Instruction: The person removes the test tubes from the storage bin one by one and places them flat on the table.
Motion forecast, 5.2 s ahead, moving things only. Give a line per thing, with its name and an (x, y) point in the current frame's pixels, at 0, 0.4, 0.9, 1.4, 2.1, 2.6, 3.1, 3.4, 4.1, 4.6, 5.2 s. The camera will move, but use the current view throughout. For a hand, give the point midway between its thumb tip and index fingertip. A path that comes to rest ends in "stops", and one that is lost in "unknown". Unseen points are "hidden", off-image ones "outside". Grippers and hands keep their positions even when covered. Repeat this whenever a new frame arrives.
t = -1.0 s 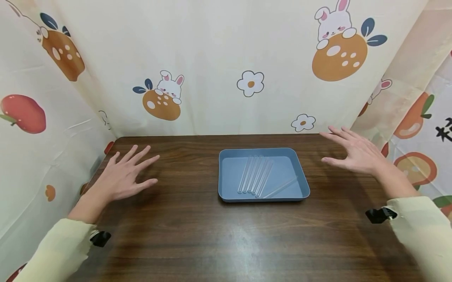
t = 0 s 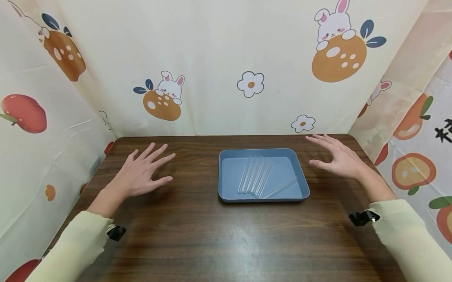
left hand: (172, 167) (179, 165) (186, 164) (194, 164) (201, 164) (208, 165) (219, 167) (224, 167) (240, 165) (247, 164) (250, 163)
right hand: (310, 150) (305, 154) (300, 160) stops

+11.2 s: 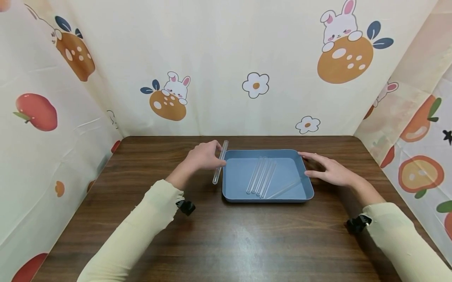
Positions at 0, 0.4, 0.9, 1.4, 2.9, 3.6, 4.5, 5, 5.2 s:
clear glass test tube: (220, 162) (209, 161) (205, 163) (204, 168) (203, 174) stops
left hand: (223, 157) (211, 156) (206, 158) (205, 163) (203, 171) (202, 171) (200, 165) (202, 159) (206, 157)

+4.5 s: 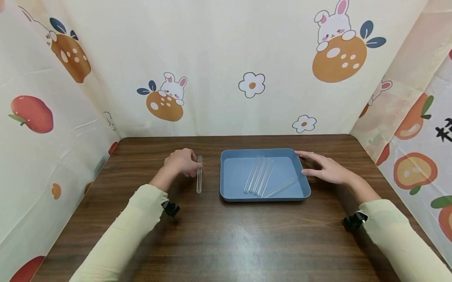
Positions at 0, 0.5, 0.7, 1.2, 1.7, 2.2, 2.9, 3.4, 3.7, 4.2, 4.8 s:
left hand: (197, 165) (200, 159) (203, 158) (212, 157) (219, 157) (225, 156) (231, 156) (240, 157) (245, 158) (251, 160) (255, 162)

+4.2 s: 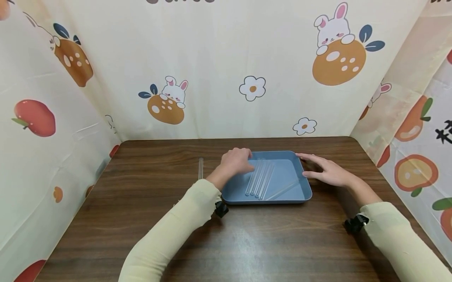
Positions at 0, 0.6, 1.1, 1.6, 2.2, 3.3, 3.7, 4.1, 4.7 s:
clear glass test tube: (252, 177) (252, 177) (252, 177) (250, 177) (250, 177) (250, 176) (250, 175) (250, 171) (246, 170)
left hand: (252, 163) (256, 164) (256, 167) (255, 170) (254, 172) (254, 170) (254, 167) (252, 165) (248, 162)

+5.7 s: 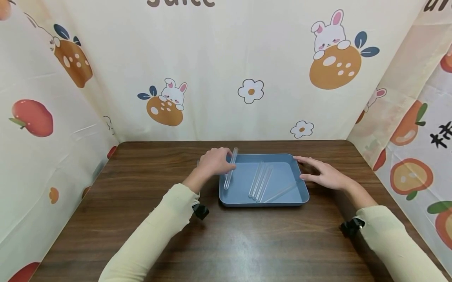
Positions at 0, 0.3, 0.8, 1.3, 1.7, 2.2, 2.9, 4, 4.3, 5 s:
clear glass test tube: (231, 168) (226, 168) (216, 167) (208, 168) (202, 167) (193, 166) (181, 167) (184, 173) (186, 176) (186, 177)
left hand: (233, 162) (227, 162) (218, 160) (209, 161) (203, 160) (194, 158) (181, 159) (185, 166) (186, 169) (186, 171)

